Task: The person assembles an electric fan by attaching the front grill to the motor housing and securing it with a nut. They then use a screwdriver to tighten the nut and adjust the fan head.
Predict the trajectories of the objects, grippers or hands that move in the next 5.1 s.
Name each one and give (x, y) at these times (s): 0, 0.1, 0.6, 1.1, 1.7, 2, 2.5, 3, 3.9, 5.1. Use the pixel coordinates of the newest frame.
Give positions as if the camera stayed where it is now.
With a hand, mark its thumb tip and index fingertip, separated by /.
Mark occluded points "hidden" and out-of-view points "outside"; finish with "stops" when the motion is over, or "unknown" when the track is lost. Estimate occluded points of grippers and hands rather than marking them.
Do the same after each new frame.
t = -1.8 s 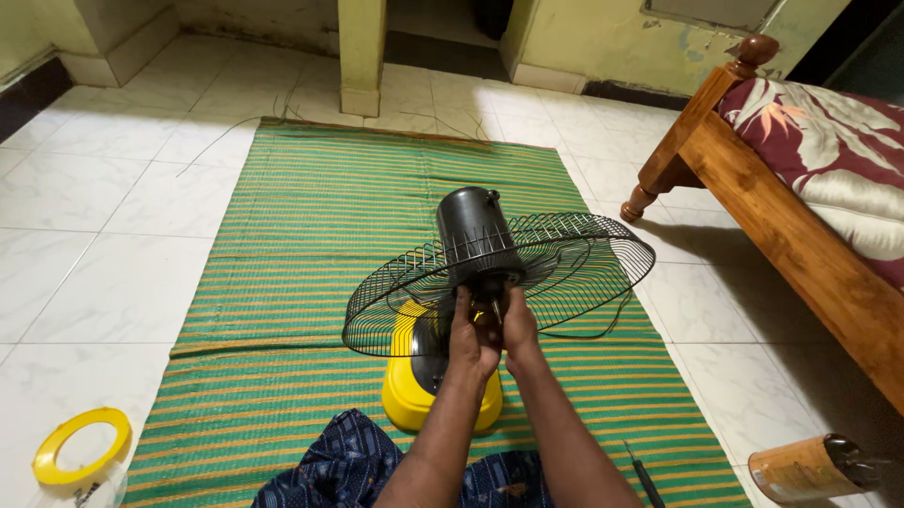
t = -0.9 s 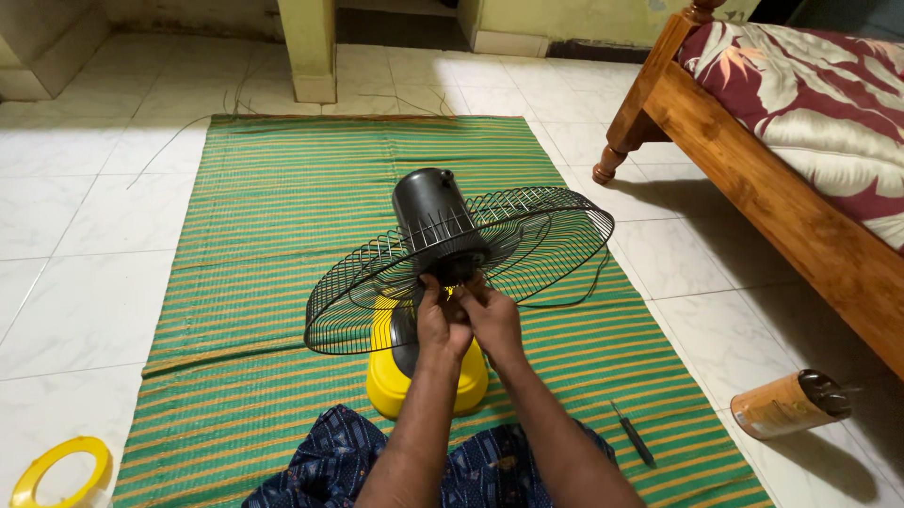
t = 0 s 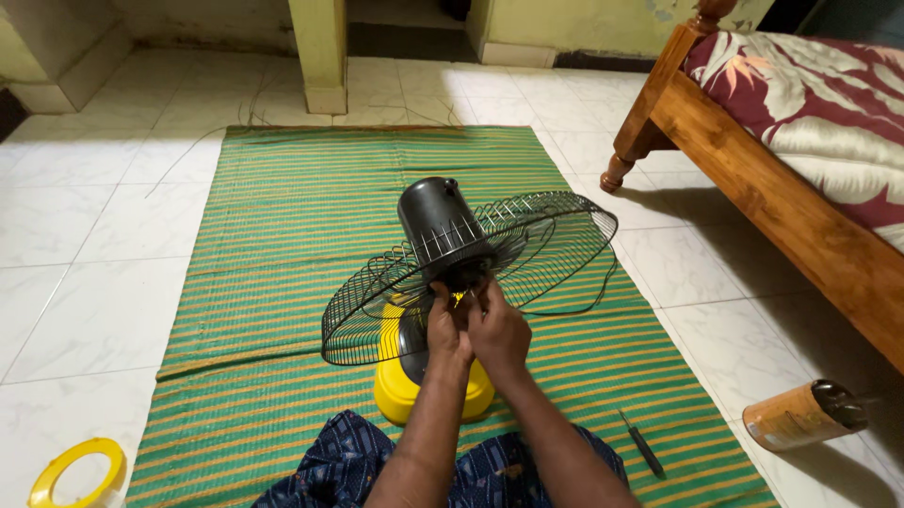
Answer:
right hand: (472, 295)/(484, 286) (472, 297)/(489, 272) (473, 301)/(483, 273) (470, 298)/(479, 287) (469, 298)/(481, 278) (473, 303)/(475, 294) (474, 300)/(482, 280) (478, 304)/(477, 270) (475, 304)/(489, 293) (454, 285)/(485, 294)

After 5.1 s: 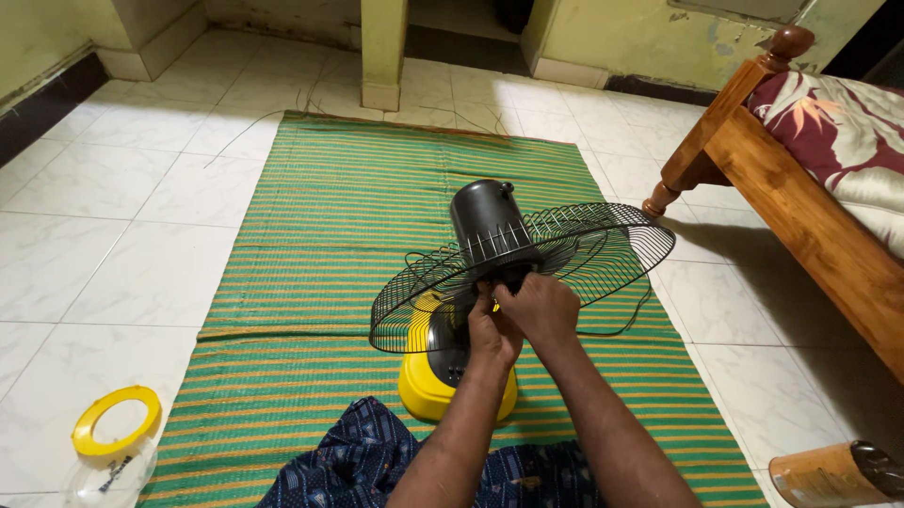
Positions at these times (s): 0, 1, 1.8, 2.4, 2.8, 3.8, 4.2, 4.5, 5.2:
black wire fan grill: (520, 274) (522, 273) (519, 273) (520, 270) (518, 272) (515, 273) (502, 270) stops
left hand: (479, 282)/(501, 270) (480, 286)/(506, 280) (480, 281)/(496, 274) (479, 282)/(503, 272) (478, 282)/(497, 270) (477, 282)/(496, 270) (465, 275)/(497, 284) (492, 278)/(514, 293) (500, 281)/(507, 294)
right hand: (499, 285)/(528, 297) (518, 272)/(514, 299) (499, 280)/(530, 296) (506, 272)/(521, 296) (512, 270)/(511, 284) (518, 273)/(505, 279) (521, 285)/(509, 306) (503, 299)/(497, 321) (500, 312)/(486, 317)

